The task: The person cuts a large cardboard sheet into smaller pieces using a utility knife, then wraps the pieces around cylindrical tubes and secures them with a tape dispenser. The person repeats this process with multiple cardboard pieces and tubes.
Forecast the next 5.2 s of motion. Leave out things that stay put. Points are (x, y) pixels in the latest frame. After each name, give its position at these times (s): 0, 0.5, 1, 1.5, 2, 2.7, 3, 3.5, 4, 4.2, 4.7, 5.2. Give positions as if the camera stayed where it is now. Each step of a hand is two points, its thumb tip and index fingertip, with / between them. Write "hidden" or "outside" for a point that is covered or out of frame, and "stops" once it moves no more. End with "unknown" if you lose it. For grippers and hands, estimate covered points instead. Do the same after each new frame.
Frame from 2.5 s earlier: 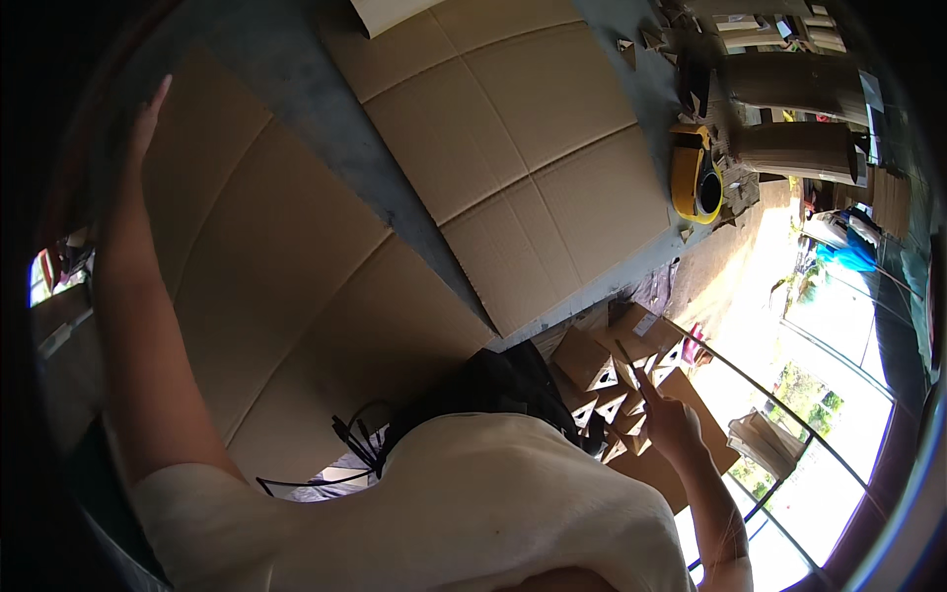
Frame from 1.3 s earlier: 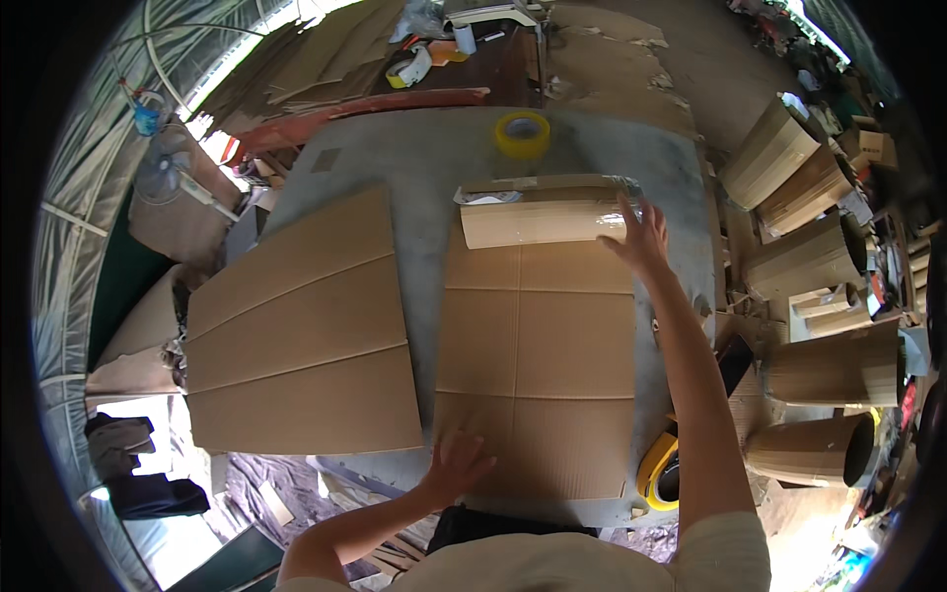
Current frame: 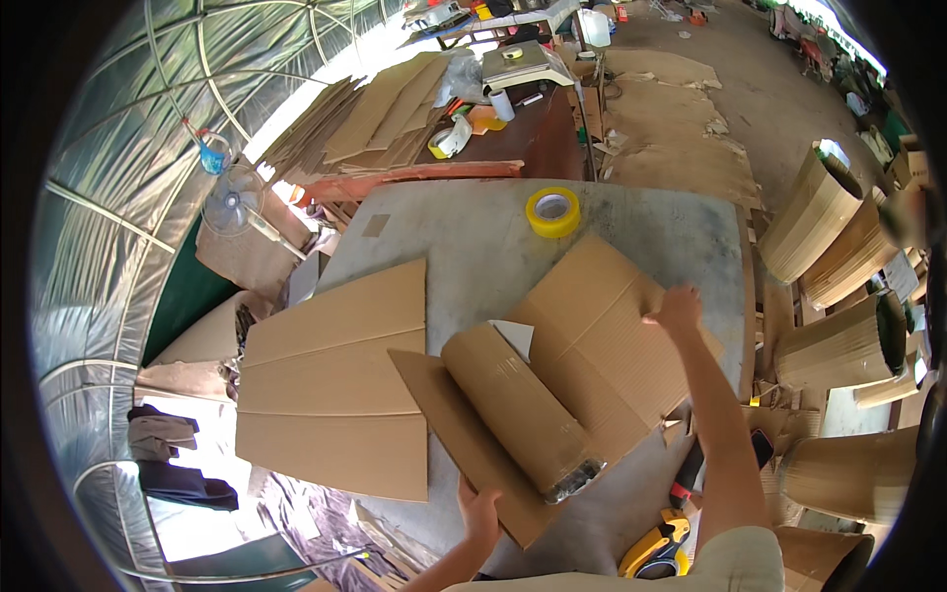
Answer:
large creased cardboard sheet: (333, 382) (333, 382) (333, 382) (333, 382) (333, 382) (319, 377) (297, 390) (309, 382) (379, 382) stops
cut cardboard piece: (570, 370) (519, 371) (493, 251) (534, 247) (522, 207) (516, 189) stops
short wrapped cardboard tube: (518, 407) (507, 361) (482, 255) (521, 242) (533, 207) stops
left hand: (494, 485)/(483, 460) (456, 396)/(451, 353) (442, 248)/(450, 221) (489, 216)/(509, 203) (444, 260)/(434, 230) (453, 474)/(442, 430) (441, 490)/(435, 464) (334, 475)/(339, 471) (358, 486)/(367, 496) (357, 554)/(366, 551) (399, 577)/(411, 570) (358, 560)/(368, 551)
right hand: (650, 320)/(677, 293) (542, 441)/(567, 394) (464, 278)/(494, 239) (489, 259)/(524, 234) (520, 204)/(552, 195) (456, 448)/(468, 435) (473, 437)/(482, 430) (434, 416)/(441, 414) (524, 553)/(524, 555) outside outside outside

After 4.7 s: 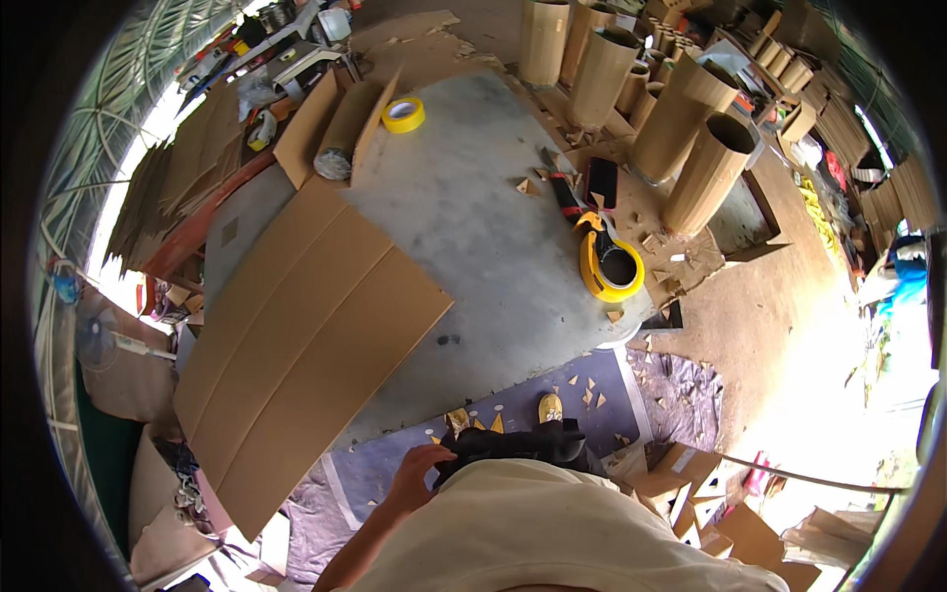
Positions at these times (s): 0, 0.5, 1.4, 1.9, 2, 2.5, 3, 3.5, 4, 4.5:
large creased cardboard sheet: (299, 340) (299, 340) (291, 356) (333, 384) (342, 387) (387, 293) (397, 289) stops
slim wrapped cardboard tube: (602, 78) (602, 78) (602, 78) (602, 78) (602, 78) (602, 78) (602, 78) (602, 78) (589, 65) (448, 144)
left hand: (449, 480)/(452, 459) (403, 499)/(403, 484) (297, 482)/(297, 478) (309, 528)/(313, 524) (310, 532)/(314, 526) (326, 426)/(331, 435) (500, 401)/(502, 353) (499, 399)/(500, 346) (513, 378)/(490, 339) (391, 245)/(351, 251)
right hand: (596, 500)/(594, 494) (594, 492)/(588, 485) (425, 316)/(451, 281) (525, 383)/(533, 388) (545, 401)/(549, 408) (594, 336)/(604, 324) (601, 290)/(613, 267) (626, 187)/(633, 166) (577, 51)/(587, 55) (422, 189)/(393, 156)

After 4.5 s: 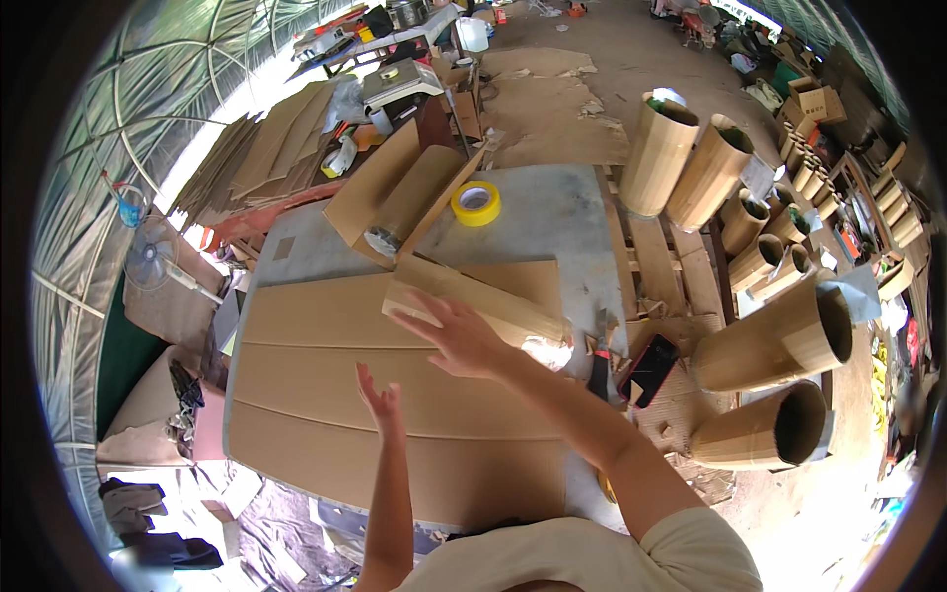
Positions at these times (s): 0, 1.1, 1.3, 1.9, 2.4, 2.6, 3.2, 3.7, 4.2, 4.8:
large creased cardboard sheet: (397, 400) (397, 400) (397, 400) (397, 400) (397, 400) (397, 400) (397, 400) (373, 378) stops
red and black utility knife: (601, 370) (601, 370) (601, 370) (601, 370) (601, 370) (611, 369) (429, 422) (386, 349) (390, 312) (391, 301)
slim wrapped cardboard tube: (476, 311) (478, 285) (482, 282) (491, 281) (473, 288) (469, 284) (456, 289) stops
left hand: (395, 382)/(360, 365) (398, 324)/(394, 318) (390, 323)/(388, 319) (382, 319)/(377, 315) (394, 319)/(392, 315) (408, 317)/(403, 310) (385, 286)/(379, 276) (404, 289)/(393, 283) (402, 280)/(396, 284) (404, 276)/(397, 283)
right hand: (430, 357)/(404, 318) (528, 307)/(559, 300) (522, 310)/(552, 303) (516, 308)/(546, 300) (585, 367)/(602, 348) (600, 383)/(620, 362) (418, 425)/(432, 408) (388, 367)/(395, 334) (394, 324)/(399, 296) (389, 305)/(401, 287)

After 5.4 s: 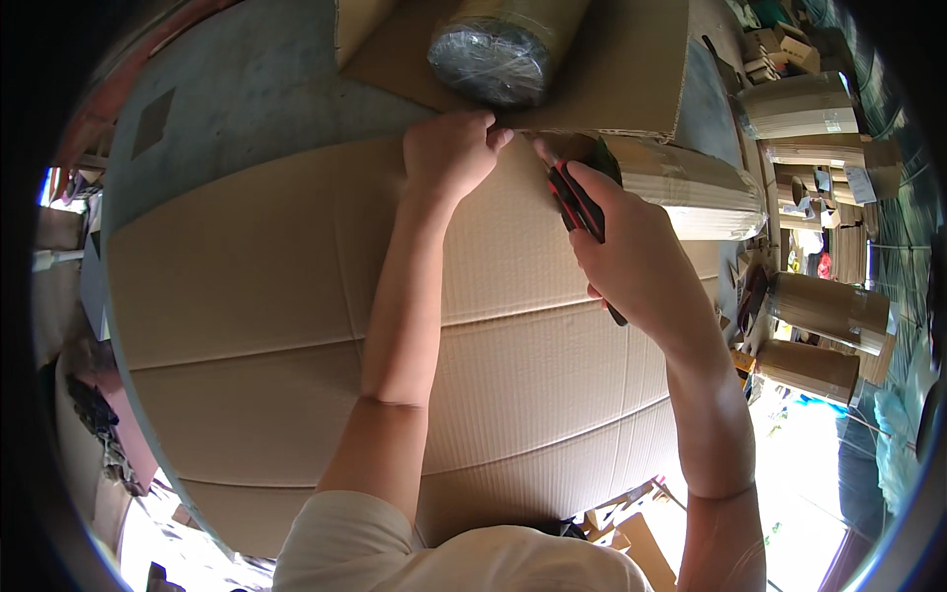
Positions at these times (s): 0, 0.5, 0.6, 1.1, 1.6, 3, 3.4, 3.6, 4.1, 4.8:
large creased cardboard sheet: (448, 340) (447, 340) (444, 345) (442, 344) (428, 370) (435, 388) (429, 419) (432, 434) (440, 458) (444, 463)
red and black utility knife: (577, 210) (575, 203) (561, 189) (561, 213) (578, 260) (557, 347) (559, 378) (564, 380) (573, 413) (565, 461)
left hand: (508, 132)/(481, 139) (511, 128)/(486, 143) (512, 127)/(486, 143) (508, 127)/(481, 142) (506, 121)/(466, 145) (431, 141)/(360, 152) (437, 129)/(349, 140) (445, 122)/(350, 133) (454, 109)/(342, 116) (439, 91)/(343, 117)
right hand: (584, 228)/(575, 170) (585, 233)/(575, 173) (582, 233)/(568, 177) (581, 266)/(567, 196) (584, 305)/(579, 237) (568, 383)/(561, 326) (575, 408)/(564, 353) (576, 417)/(569, 367) (587, 436)/(579, 391) (579, 484)/(571, 443)

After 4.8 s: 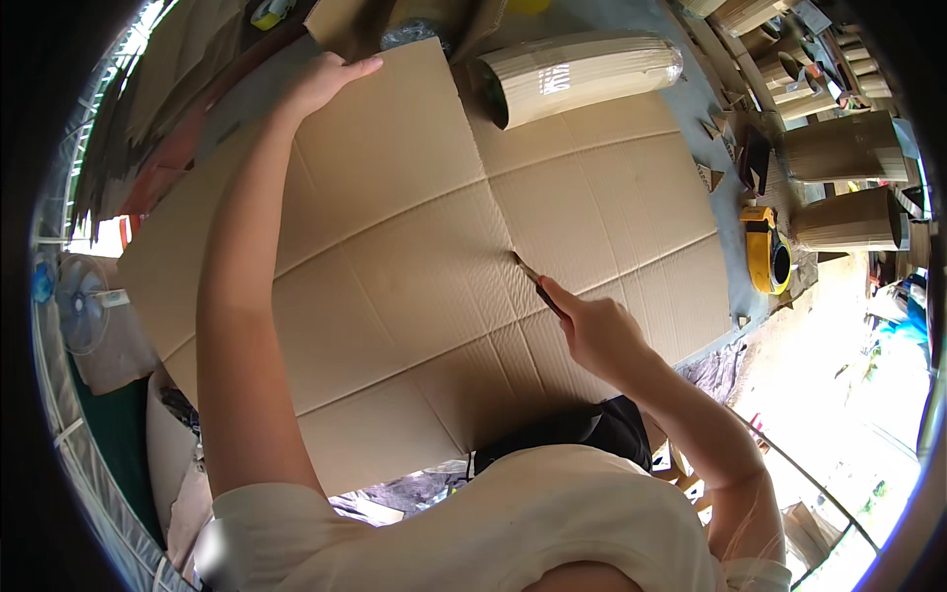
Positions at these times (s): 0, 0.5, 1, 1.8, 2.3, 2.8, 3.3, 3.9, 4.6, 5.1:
large creased cardboard sheet: (422, 274) (413, 280) (386, 292) (359, 312) (349, 292) (220, 339) (265, 317) (289, 315) stops
red and black utility knife: (545, 290) (567, 363) (573, 392) (573, 468) (599, 293) (584, 284) (720, 234) (717, 264) stops
slim wrapped cardboard tube: (577, 78) (577, 78) (577, 78) (577, 78) (577, 78) (577, 78) (577, 78) (559, 86) (607, 204) (608, 224)
cut cardboard piece: hidden hidden (589, 244) (589, 244) (589, 244) (589, 244) (589, 244) (578, 247) (570, 230) (560, 226)
left hand: (376, 64)/(339, 94) (370, 59)/(338, 94) (367, 59)/(345, 81) (316, 57)/(301, 79) (279, 45)/(255, 70) (118, 173)/(122, 188) (381, 244)/(346, 218) (597, 390)/(601, 348) (627, 381)/(632, 321) (636, 352)/(643, 324)
right hand: (568, 319)/(548, 273) (591, 400)/(574, 355) (599, 442)/(584, 390) (595, 508)/(590, 469) (612, 336)/(620, 308) (611, 318)/(616, 289) (711, 257)/(739, 236) (610, 97)/(611, 64) (666, 179)/(667, 143) (589, 100)/(573, 46)

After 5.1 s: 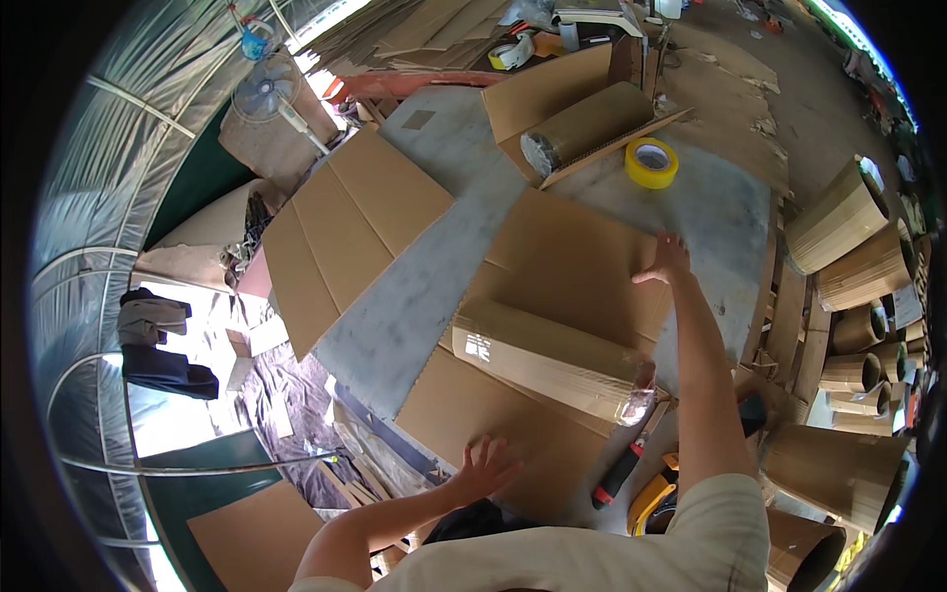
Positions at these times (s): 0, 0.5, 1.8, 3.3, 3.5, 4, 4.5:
large creased cardboard sheet: (348, 234) (348, 234) (348, 234) (332, 289) (396, 323) (474, 357) (573, 480)
slim wrapped cardboard tube: (552, 361) (552, 361) (735, 207) (715, 197) stops
cut cardboard piece: (540, 348) (542, 356) (734, 196) (741, 206) stops
left hand: (501, 472)/(522, 459) (501, 482)/(520, 465) (721, 237)/(709, 207) (386, 398)/(391, 400) (372, 384)/(377, 379) (415, 423)/(411, 425) (866, 499)/(883, 485)
right hand: (639, 281)/(666, 233) (653, 279)/(667, 246) (733, 223)/(742, 209) (439, 371)/(452, 365) (490, 423)/(505, 416) (635, 539)/(649, 536) outside

